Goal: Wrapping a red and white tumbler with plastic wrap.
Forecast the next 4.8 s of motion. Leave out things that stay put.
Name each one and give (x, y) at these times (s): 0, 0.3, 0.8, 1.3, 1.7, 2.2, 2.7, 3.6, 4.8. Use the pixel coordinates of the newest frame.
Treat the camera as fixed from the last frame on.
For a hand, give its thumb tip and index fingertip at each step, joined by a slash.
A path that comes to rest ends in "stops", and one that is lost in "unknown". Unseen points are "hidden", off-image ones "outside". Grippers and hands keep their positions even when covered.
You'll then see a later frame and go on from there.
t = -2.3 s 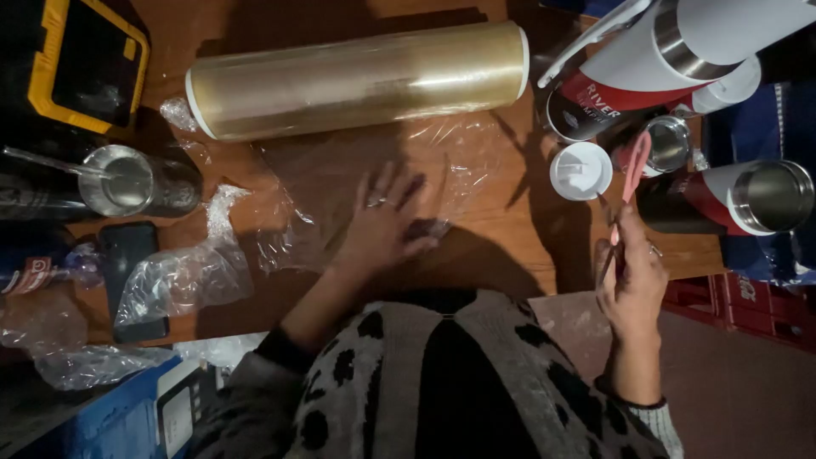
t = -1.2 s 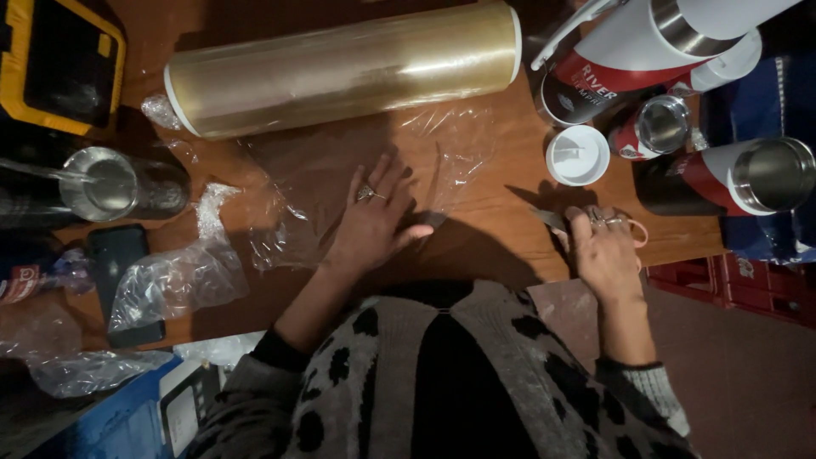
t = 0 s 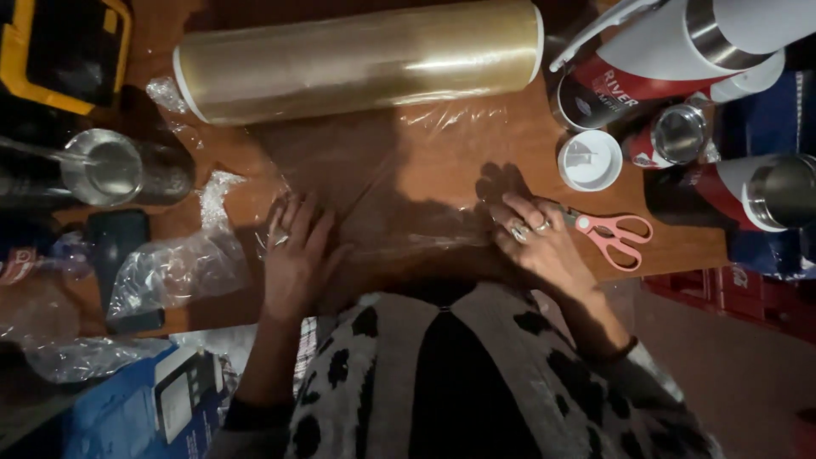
red, white and black tumbler: (729, 194) (729, 194) (729, 194) (729, 194) (729, 194) (729, 194) (761, 198) (402, 220) (419, 232)
white round lid: (590, 161) (590, 161) (590, 161) (590, 161) (590, 161) (590, 161) (590, 161) (596, 155) (565, 222)
clear plastic wrap sheet: (383, 185) (387, 188) (390, 183) (391, 186) (393, 187) (381, 166) stops
left hand: (348, 244)/(330, 209) (324, 265)/(315, 250) (352, 229)/(325, 197) (361, 227)/(307, 185) (354, 248)/(286, 206) (371, 232)/(343, 197) (375, 234)/(352, 199) (408, 264)/(363, 187) (406, 261)/(383, 193)
right hand: (506, 243)/(500, 234) (520, 263)/(505, 243) (449, 225)/(462, 168) (436, 242)/(445, 171) (470, 265)/(475, 207) (674, 198)/(772, 207) (699, 203)/(813, 228) (541, 183)/(578, 163) (627, 223)/(595, 200)

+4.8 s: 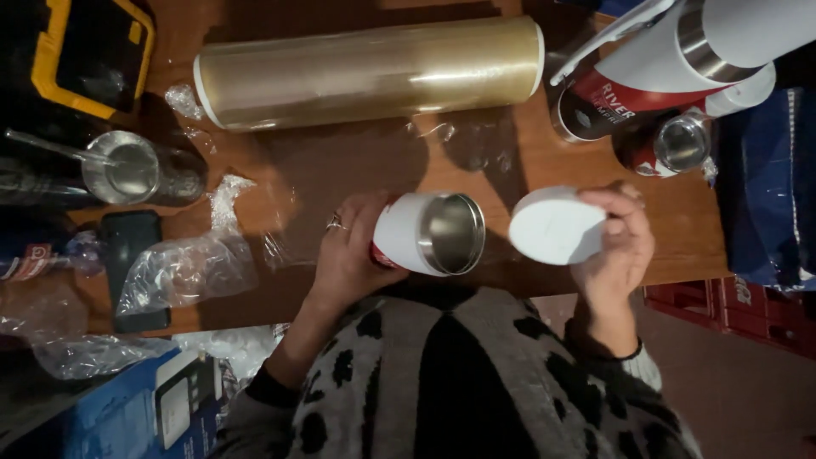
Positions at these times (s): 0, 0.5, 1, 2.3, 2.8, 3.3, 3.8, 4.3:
red, white and black tumbler: (418, 233) (410, 237) (405, 225) (406, 222) (409, 223) (411, 226) (408, 234) (401, 224)
white round lid: (558, 227) (487, 244) (493, 229) (482, 221) (487, 212) (491, 216) (489, 241) (481, 211)
left hand: (404, 265)/(384, 196) (404, 267)/(394, 203) (392, 250)/(382, 194) (381, 240)/(346, 184) (394, 260)/(341, 200) (397, 263)/(347, 206) (376, 237)/(358, 192) (383, 261)/(335, 204)
right hand: (618, 231)/(588, 208) (512, 218)/(497, 197) (475, 274)/(515, 165) (460, 275)/(482, 186) (483, 240)/(479, 177) (495, 241)/(483, 176) (474, 299)/(490, 237) (464, 246)/(463, 168)

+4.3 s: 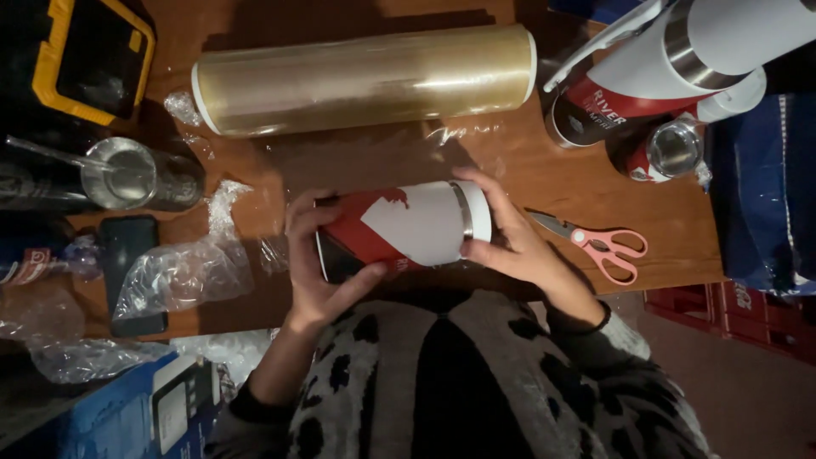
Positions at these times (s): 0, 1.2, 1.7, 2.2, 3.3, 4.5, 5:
red, white and black tumbler: (395, 231) (378, 233) (386, 229) (399, 236) (417, 236) (409, 228) (418, 214)
white round lid: (477, 217) (452, 237) (467, 225) (478, 238) (463, 221) (480, 214) (494, 213)
left hand: (380, 267)/(333, 211) (352, 238)/(335, 193) (369, 258)/(329, 196) (378, 252)/(349, 198) (416, 284)/(406, 249) (408, 266)/(364, 211) (396, 290)/(343, 180)
right hand: (461, 251)/(460, 174) (449, 277)/(442, 246) (452, 281)/(467, 199) (471, 303)/(479, 240) (500, 205)/(454, 179) (495, 215)/(466, 173) (480, 246)/(492, 171)

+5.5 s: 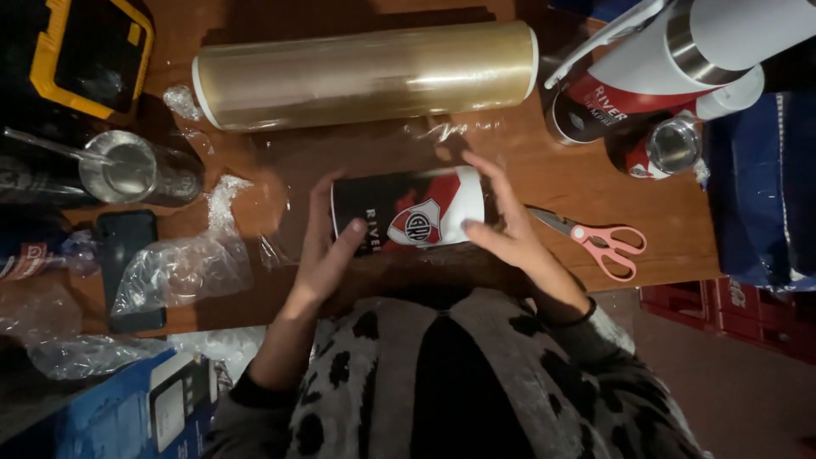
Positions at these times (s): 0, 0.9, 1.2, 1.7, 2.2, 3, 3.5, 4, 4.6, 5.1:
red, white and black tumbler: (400, 212) (448, 218) (460, 181) (403, 177) (400, 181) (398, 179) (396, 174) stops
white round lid: (471, 201) (508, 165) (427, 160) (352, 178) (351, 183) (347, 180) (347, 176) (345, 172) stops
clear plastic wrap sheet: (380, 158) (380, 158) (380, 158) (380, 158) (380, 158) (380, 158) (380, 158) (356, 200) (359, 205) (354, 188)
left hand: (362, 223)/(341, 173) (390, 219)/(414, 211) (364, 215)/(347, 163) (360, 202)/(340, 155) (361, 205)/(333, 157) (356, 198)/(333, 159) (341, 205)/(315, 181) (343, 278)/(355, 262) (347, 262)/(349, 262) (355, 244)/(351, 230)
right hand: (463, 229)/(471, 157) (458, 270)/(437, 183) (446, 224)/(483, 137) (418, 213)/(416, 141) (421, 217)/(409, 145) (417, 219)/(402, 145) (419, 212)/(415, 161) (424, 200)/(417, 171) stops

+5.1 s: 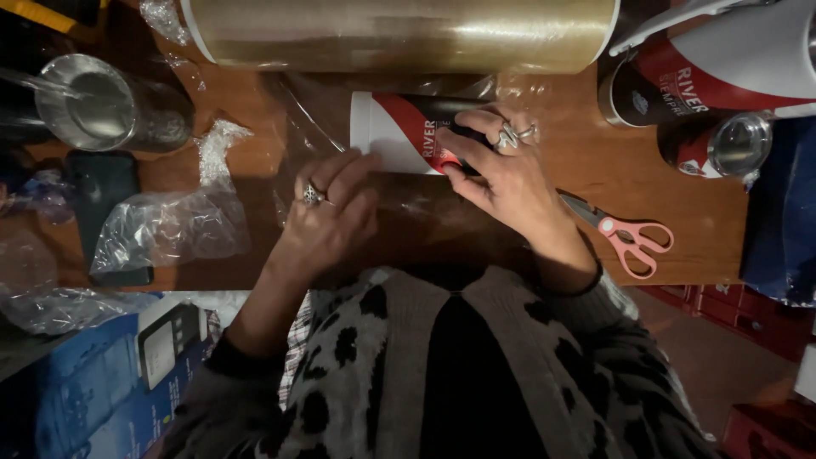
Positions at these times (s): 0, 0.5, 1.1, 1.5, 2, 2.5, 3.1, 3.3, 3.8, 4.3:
white round lid: (361, 126) (361, 113) stops
clear plastic wrap sheet: (405, 172) (411, 160) (415, 154) (414, 146) (419, 146) stops
left hand: (370, 211)/(369, 197) (372, 170)/(373, 151) (377, 163)/(383, 134) (375, 163)/(381, 132) (374, 159)/(378, 134) (376, 160)/(379, 125) (368, 151)/(374, 129) (367, 147)/(373, 122) (371, 150)/(376, 122) (375, 158)/(377, 128)
right hand: (448, 171)/(445, 138) (448, 175)/(445, 146) (469, 208)/(483, 202) (497, 185)/(507, 175) (555, 163)/(578, 153) (552, 176)/(563, 169) (625, 155)/(634, 150) (475, 210)/(482, 195) (416, 203)/(422, 156) (420, 176)/(452, 103)

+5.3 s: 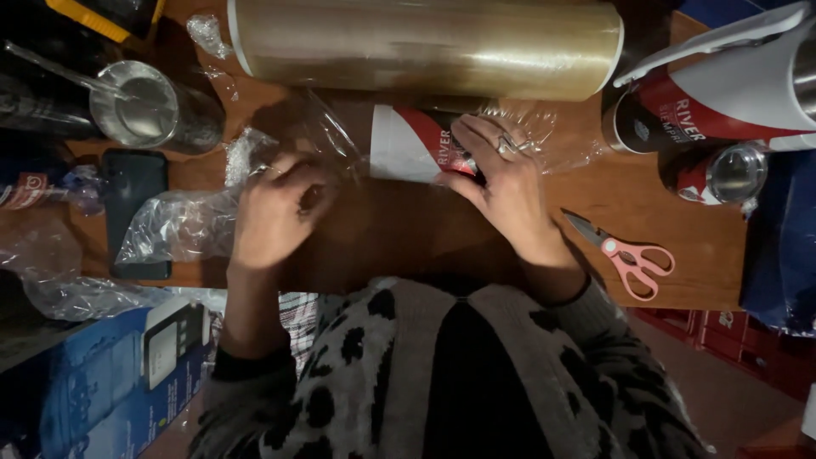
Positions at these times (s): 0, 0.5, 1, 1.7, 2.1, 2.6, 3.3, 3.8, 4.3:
left hand: (334, 191)/(328, 183) (289, 159)/(289, 157) (309, 157)/(315, 145) (410, 158)/(403, 146) (408, 157)/(404, 141) (408, 157)/(404, 144) (416, 164)/(408, 124) (408, 159)/(407, 125) (410, 158)/(408, 129)
right hand: (438, 180)/(462, 127) (439, 181)/(458, 128) (441, 180)/(460, 127) (446, 181)/(463, 128) (456, 178)/(469, 134) (473, 166)/(484, 155) (480, 156)/(487, 148) stops

